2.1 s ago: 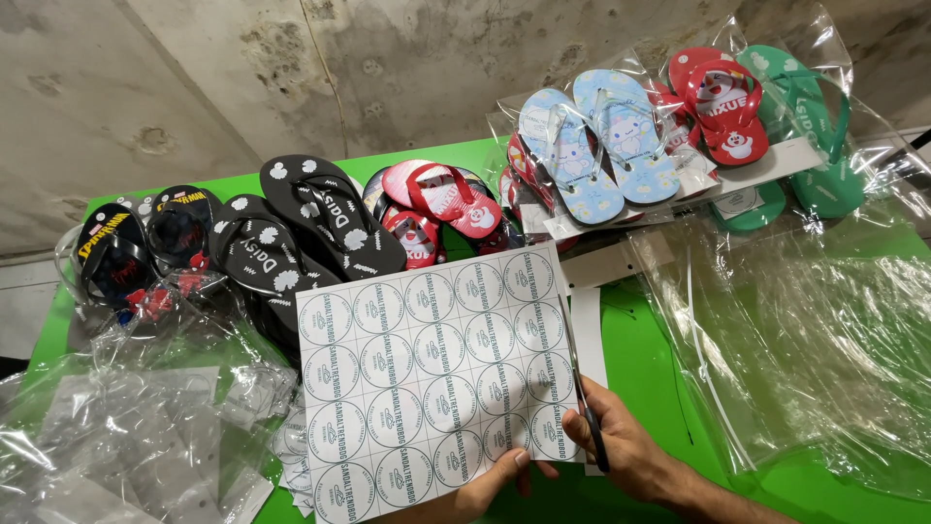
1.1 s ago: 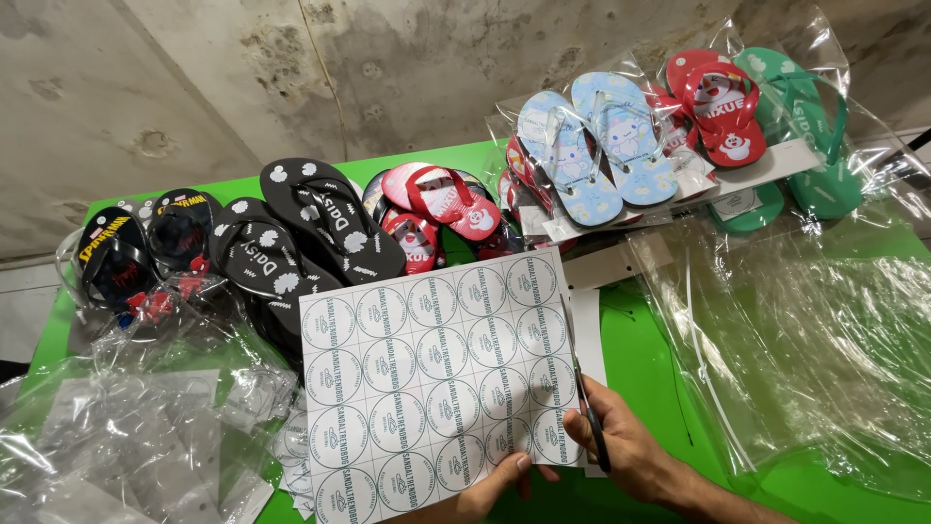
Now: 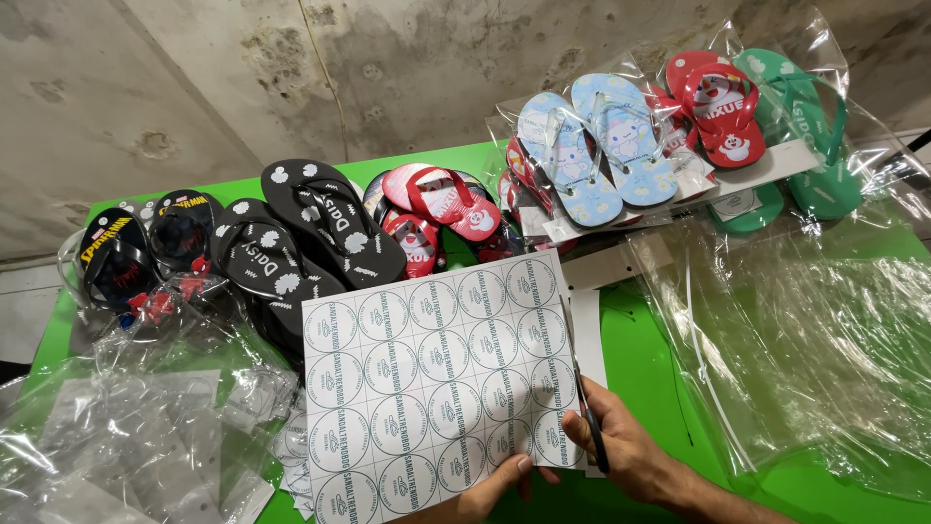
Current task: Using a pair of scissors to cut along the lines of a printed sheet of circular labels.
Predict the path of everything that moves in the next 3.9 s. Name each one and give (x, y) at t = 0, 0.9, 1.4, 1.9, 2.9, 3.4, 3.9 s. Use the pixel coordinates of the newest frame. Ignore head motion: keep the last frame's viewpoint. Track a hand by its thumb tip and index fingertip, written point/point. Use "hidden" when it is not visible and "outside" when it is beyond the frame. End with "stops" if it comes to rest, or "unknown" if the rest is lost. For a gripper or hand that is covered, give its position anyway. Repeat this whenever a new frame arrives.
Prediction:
right hand: (563, 418)/(530, 399) (561, 416)/(529, 397) (560, 416)/(530, 401) (563, 410)/(537, 389) stops

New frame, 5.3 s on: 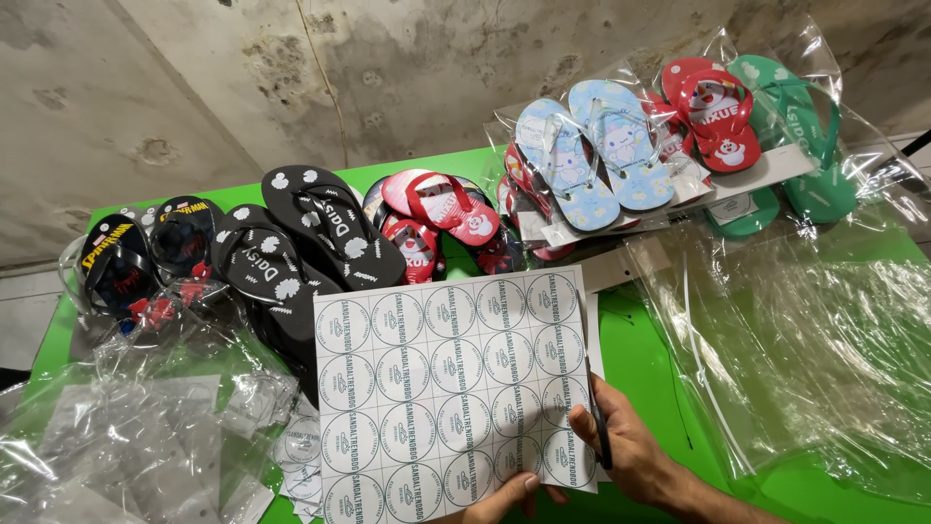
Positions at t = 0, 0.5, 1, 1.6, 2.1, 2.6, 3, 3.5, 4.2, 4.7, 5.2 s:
left hand: (539, 472)/(556, 496) (539, 475)/(556, 497) (539, 475)/(556, 497) (539, 476)/(556, 495) (538, 477)/(557, 489) (539, 477)/(559, 487) (538, 479)/(558, 488) (540, 480)/(559, 487) (539, 479)/(558, 486) (541, 482)/(555, 489) (539, 479)/(552, 477)
right hand: (571, 412)/(543, 390) (572, 410)/(546, 385) (575, 403)/(549, 390) (576, 402)/(548, 378) (576, 403)/(547, 375) (577, 402)/(548, 376) (576, 403)/(547, 374) (575, 401)/(547, 374) (576, 400)/(550, 369) (581, 395)/(555, 367) (582, 396)/(557, 373)

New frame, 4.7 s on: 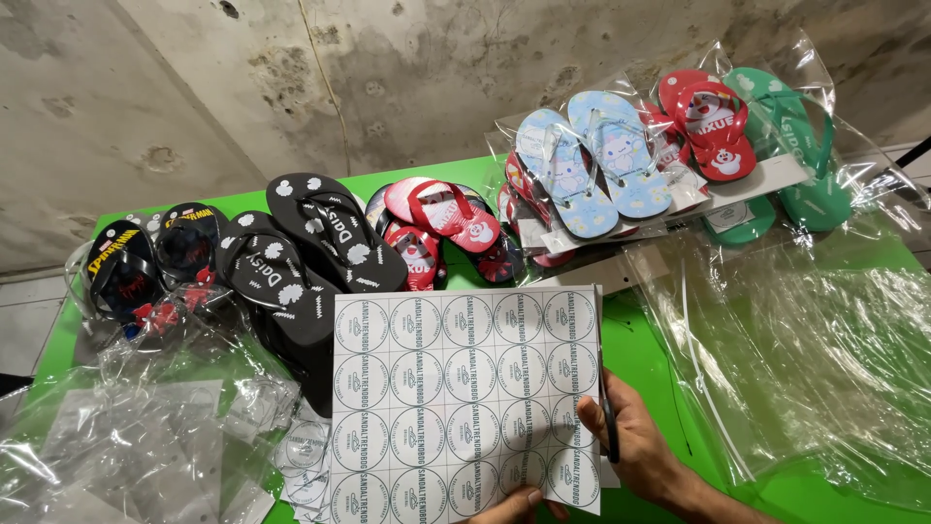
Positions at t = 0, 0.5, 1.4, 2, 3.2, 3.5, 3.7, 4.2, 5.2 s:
white sheet of circular labels: (468, 406) (468, 406) (480, 382) (482, 350) (457, 342) (444, 345) (430, 332) (352, 336) (347, 346)
black-handled scissors: (604, 397) (605, 395) (621, 390) (643, 364) (584, 377) (558, 409) (558, 403) (547, 418) (539, 436)
left hand: (542, 489)/(556, 496) (540, 487)/(552, 485) (516, 490)/(528, 510) (471, 461)/(476, 494) (507, 438)/(506, 464) (505, 429)/(520, 433) (489, 422)/(496, 464) (463, 397)/(484, 418) (462, 400)/(483, 395)
right hand: (581, 401)/(555, 374) (583, 402)/(557, 380) (584, 386)/(572, 353) (606, 369)/(594, 351) (554, 401)/(561, 402) (531, 432)/(517, 407) (532, 426)/(544, 425) (534, 454)/(549, 455) (531, 483)/(556, 474)

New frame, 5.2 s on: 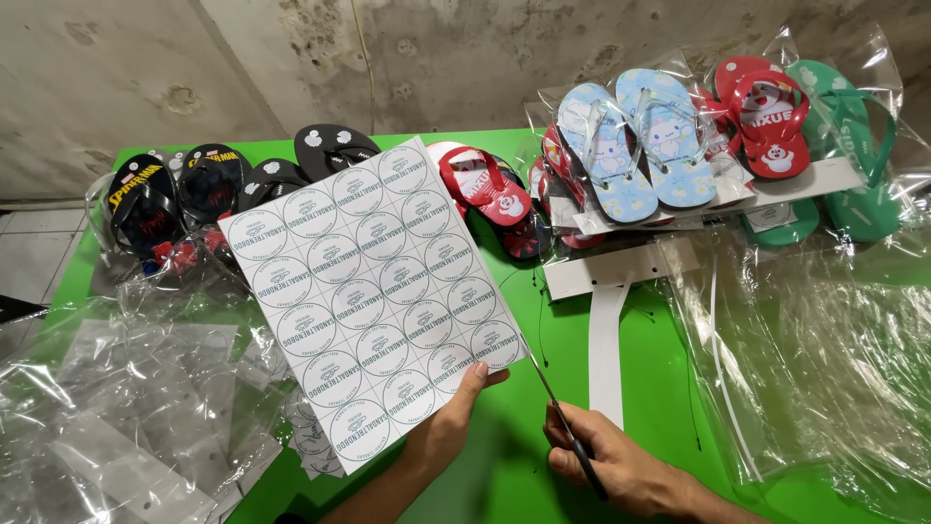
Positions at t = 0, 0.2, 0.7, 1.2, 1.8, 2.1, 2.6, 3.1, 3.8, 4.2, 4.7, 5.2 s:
left hand: (484, 366)/(504, 364) (482, 365)/(501, 363) (487, 368)/(504, 367) (485, 367)/(505, 374) (482, 367)/(505, 371) (486, 370)/(506, 375) (485, 369)/(507, 375) (482, 370)/(512, 383) (483, 372)/(515, 390) (485, 375)/(517, 394) stops

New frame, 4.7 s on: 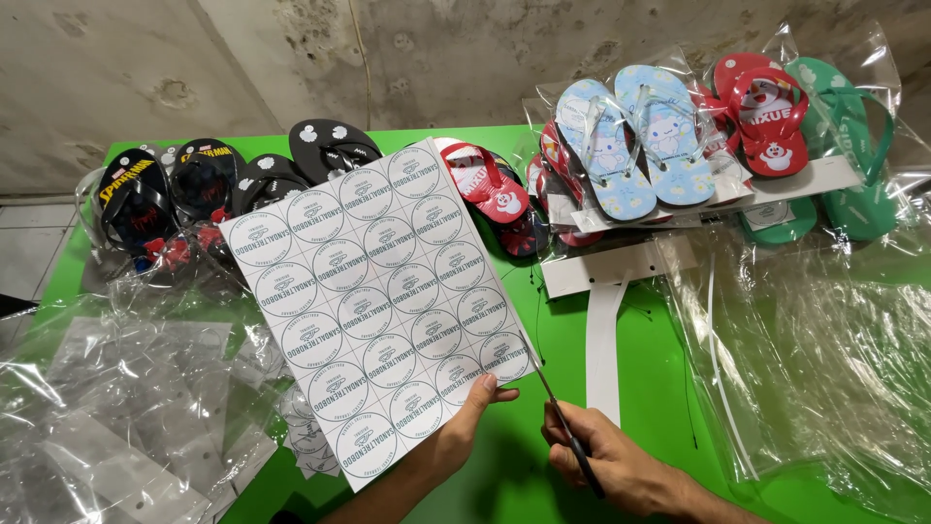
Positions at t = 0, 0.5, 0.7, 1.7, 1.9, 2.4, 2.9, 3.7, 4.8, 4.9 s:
white sheet of circular labels: (380, 309) (381, 308) (384, 308) (389, 307) (391, 307) (394, 310) (399, 309) (405, 314) (413, 312) (414, 313)
left hand: (486, 375)/(516, 393) (485, 374)/(517, 395) (488, 377)/(520, 398) (495, 381)/(519, 397) (493, 380)/(521, 401) (494, 382)/(521, 403) (499, 386)/(524, 407) (503, 388)/(530, 407) (509, 394)/(535, 392) (508, 395)/(539, 396)

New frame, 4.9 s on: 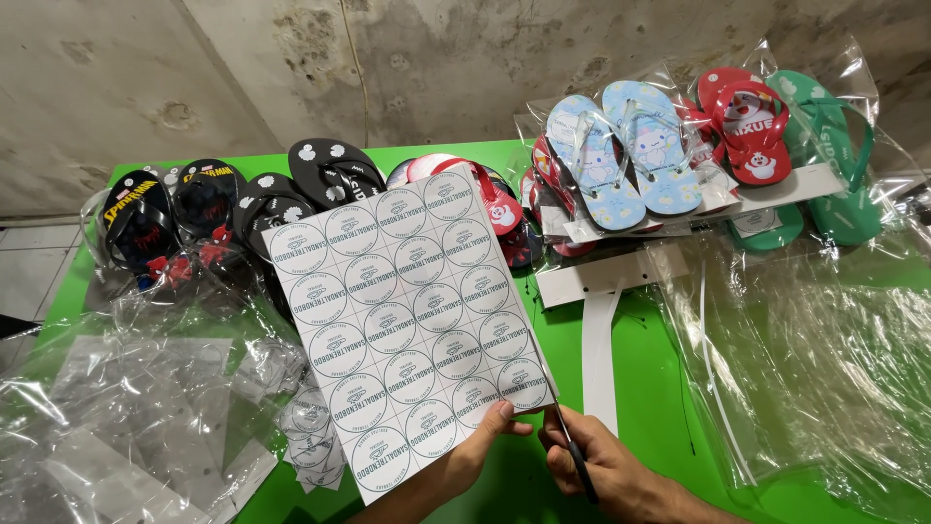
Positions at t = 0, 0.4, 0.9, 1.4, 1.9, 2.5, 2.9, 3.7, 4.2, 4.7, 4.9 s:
white sheet of circular labels: (412, 325) (417, 325) (417, 325) (418, 327) (425, 327) (428, 329) (429, 330) (433, 330) (437, 329) stops
left hand: (505, 404)/(536, 406) (509, 405)/(538, 406) (509, 408)/(540, 410) (507, 411)/(540, 427) (509, 411)/(532, 437) (512, 414)/(532, 441) (512, 415)/(534, 442) (517, 418)/(541, 437) (518, 417)/(533, 449) (522, 424)/(545, 438) (523, 423)/(544, 438)
right hand: (547, 449)/(563, 449) (551, 448)/(525, 434) (551, 448)/(550, 447) (550, 450)/(510, 410) (554, 444)/(527, 433) (553, 443)/(521, 423) (554, 443)/(516, 419) (556, 440)/(526, 427) (558, 442)/(528, 429) (561, 440)/(534, 430) (557, 439)/(526, 419)

